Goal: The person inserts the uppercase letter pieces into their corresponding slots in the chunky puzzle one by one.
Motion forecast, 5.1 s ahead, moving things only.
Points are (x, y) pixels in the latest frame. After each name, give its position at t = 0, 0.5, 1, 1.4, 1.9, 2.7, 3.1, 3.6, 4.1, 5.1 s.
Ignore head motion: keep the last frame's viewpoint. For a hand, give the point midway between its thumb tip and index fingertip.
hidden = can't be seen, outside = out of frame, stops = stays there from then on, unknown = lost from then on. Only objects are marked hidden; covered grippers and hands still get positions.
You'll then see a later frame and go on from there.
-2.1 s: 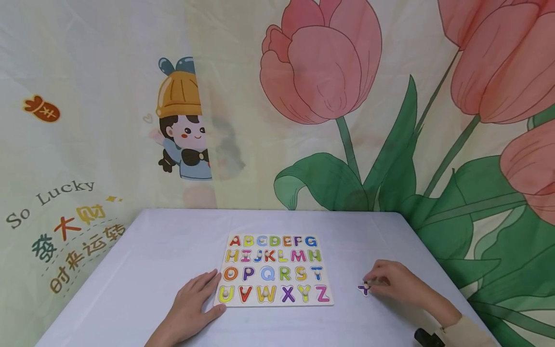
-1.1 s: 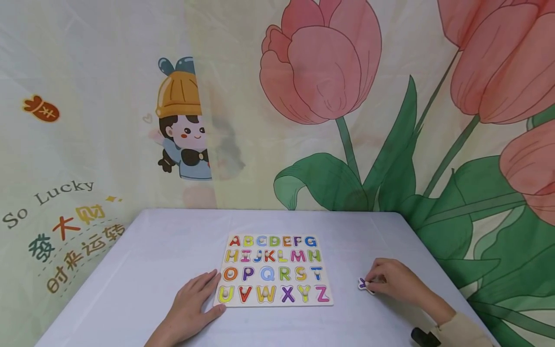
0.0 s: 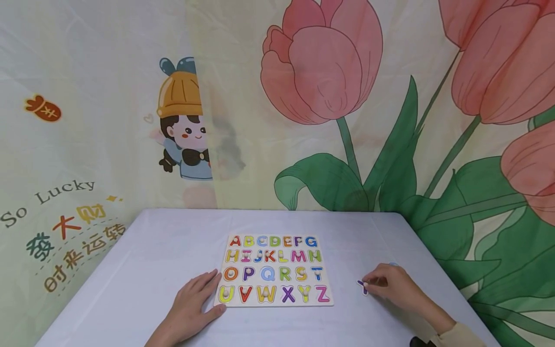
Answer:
purple letter X piece: (363, 286) (358, 285) (317, 283) (294, 288) (287, 292) stops
pink letter Z piece: hidden hidden (390, 279) (390, 279) (390, 279) (390, 279) (390, 279) (388, 280) (386, 280) (323, 291)
right hand: (363, 289) (357, 287) (314, 285) (292, 291) (284, 295) (284, 294) (338, 279) (386, 281) (384, 281) (321, 294)

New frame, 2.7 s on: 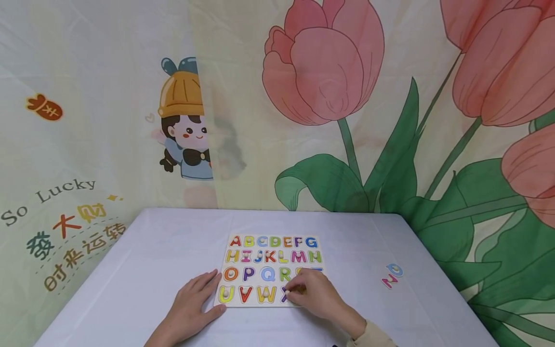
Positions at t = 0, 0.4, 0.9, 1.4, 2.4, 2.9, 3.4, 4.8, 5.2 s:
pink letter Z piece: (389, 280) (389, 280) (388, 281) (387, 282) (323, 292) stops
light blue letter Q piece: (395, 270) (395, 270) (395, 270) (395, 270) (395, 270) (395, 270) (395, 270) (392, 269) (376, 273)
right hand: (284, 295) (338, 279) (386, 282) (384, 282) (321, 295) (317, 298) (317, 297) (393, 271) (374, 274)

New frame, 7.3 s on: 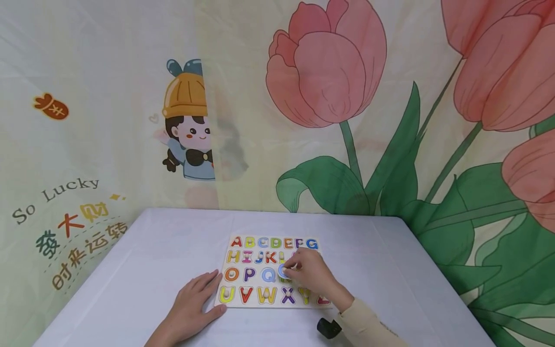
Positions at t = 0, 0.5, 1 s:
light blue letter Q piece: (284, 271) (268, 273) (268, 275)
right hand: (281, 273) (265, 274) (263, 275)

